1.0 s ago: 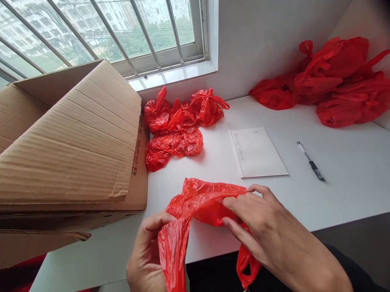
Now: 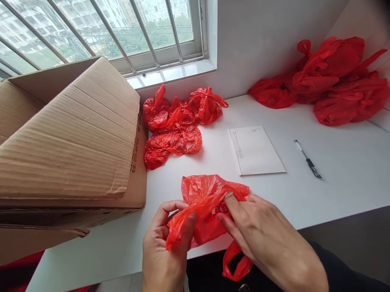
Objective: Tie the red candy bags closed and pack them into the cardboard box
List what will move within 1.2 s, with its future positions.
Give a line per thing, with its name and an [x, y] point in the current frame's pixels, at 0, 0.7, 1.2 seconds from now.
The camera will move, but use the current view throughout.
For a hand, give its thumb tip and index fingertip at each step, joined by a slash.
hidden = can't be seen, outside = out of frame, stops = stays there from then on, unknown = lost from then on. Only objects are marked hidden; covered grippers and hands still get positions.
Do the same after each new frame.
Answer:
red plastic candy bag: [206, 211] [207, 216] [213, 219]
left hand: [195, 211]/[188, 213] [184, 217]/[193, 240] [191, 209]/[185, 216]
right hand: [225, 212]/[222, 213] [231, 222]/[228, 225] [240, 217]/[231, 219]

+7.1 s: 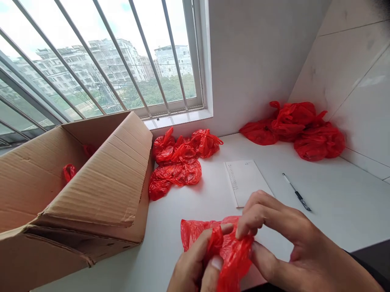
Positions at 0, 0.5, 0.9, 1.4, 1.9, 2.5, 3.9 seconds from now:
red plastic candy bag: [219, 247] [215, 252] [221, 259] [222, 244] [220, 252] [216, 239] [215, 238]
right hand: [254, 248]/[247, 247] [234, 281]/[226, 278] [228, 240]/[224, 238] [223, 253]/[209, 214] [214, 228]/[203, 223] [246, 211]/[241, 213] [230, 228]/[224, 226]

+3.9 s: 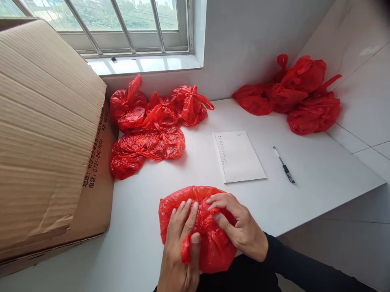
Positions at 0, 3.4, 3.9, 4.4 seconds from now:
red plastic candy bag: [199, 227] hidden outside hidden

